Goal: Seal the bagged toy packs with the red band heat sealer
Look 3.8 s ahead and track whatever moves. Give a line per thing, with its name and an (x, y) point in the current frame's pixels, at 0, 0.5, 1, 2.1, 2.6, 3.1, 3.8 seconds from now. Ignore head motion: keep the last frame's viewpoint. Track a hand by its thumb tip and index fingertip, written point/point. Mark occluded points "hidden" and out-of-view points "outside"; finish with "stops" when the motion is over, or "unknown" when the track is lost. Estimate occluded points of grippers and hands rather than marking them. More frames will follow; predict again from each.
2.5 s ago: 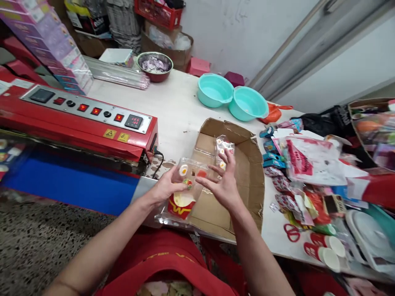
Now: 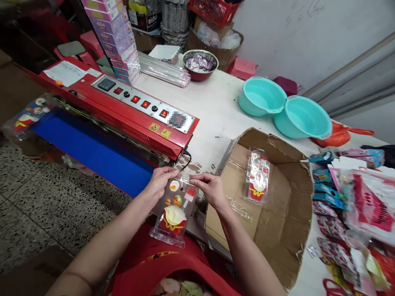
bagged toy fries pack: (176, 210) (155, 190) (131, 157) (131, 157) hidden hidden hidden
bagged toy fries pack: (257, 180) (257, 180) (267, 173) (175, 213) (156, 191) (142, 153) (142, 153)
bagged toy fries pack: hidden hidden hidden (260, 168) (260, 168) (259, 162) (226, 216)
left hand: (183, 170)/(178, 171) (155, 164)/(149, 161) (177, 176)/(168, 163) (182, 170)/(177, 171) (154, 165)/(149, 161) (180, 179)/(173, 166) (219, 216)/(218, 193)
right hand: (189, 181)/(191, 180) (183, 159)/(190, 157) (252, 185)/(282, 182) (192, 181)/(195, 180) (190, 158)/(195, 157) (252, 175)/(274, 170) (245, 190)/(241, 181)

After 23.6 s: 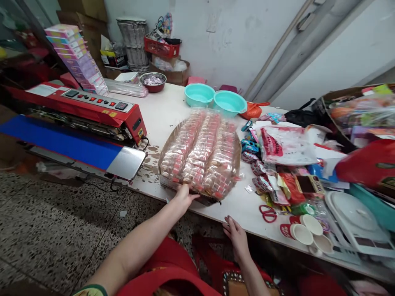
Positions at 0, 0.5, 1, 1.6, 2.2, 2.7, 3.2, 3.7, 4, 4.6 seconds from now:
cardboard tray full of bagged toy packs: (201, 155) (199, 143) stops
bagged toy fries pack: hidden (163, 162) (103, 103) (110, 136) (100, 143) (98, 153) (91, 147) (84, 144) (86, 144) (97, 142)
left hand: (193, 185)/(189, 181) (161, 169)/(164, 161) (155, 141)/(163, 122) (128, 152)/(134, 151) (115, 156)/(123, 156) (111, 163)/(118, 162) (104, 157)/(110, 157) (104, 150)/(112, 149) (117, 139)/(119, 142) (110, 139)/(108, 138)
right hand: (229, 218)/(226, 218) (183, 176)/(182, 170) (176, 128)/(181, 134) (152, 148)/(154, 145) (131, 149)/(134, 147) (134, 151)/(134, 154) (118, 157)/(135, 132) (120, 144)/(125, 148) (121, 144)/(126, 146) (124, 132)/(133, 134)

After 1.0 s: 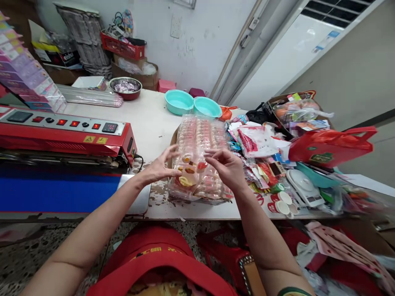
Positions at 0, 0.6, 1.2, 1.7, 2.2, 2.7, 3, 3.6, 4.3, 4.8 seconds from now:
bagged toy fries pack: (187, 173) (133, 182) (124, 197) (122, 208) (108, 203) (94, 201) (95, 199) (96, 185) (40, 176) (40, 176)
bagged toy fries pack: hidden hidden hidden hidden hidden hidden hidden hidden (183, 177) (146, 177)
left hand: (183, 173)/(180, 147) (142, 187)/(144, 181) (130, 199)/(136, 193) (128, 209)/(131, 203) (114, 204)/(116, 199) (108, 194)/(113, 185) (117, 172)/(118, 174) (101, 171)/(97, 170) (174, 178)/(177, 178) (149, 161)/(151, 155)
right hand: (208, 157)/(213, 162) (166, 174)/(167, 170) (150, 185)/(149, 179) (149, 184)/(149, 187) (129, 196)/(145, 162) (127, 179)/(131, 181) (126, 178)/(130, 178) (120, 160)/(130, 159) (192, 182)/(193, 184) (165, 150)/(170, 154)

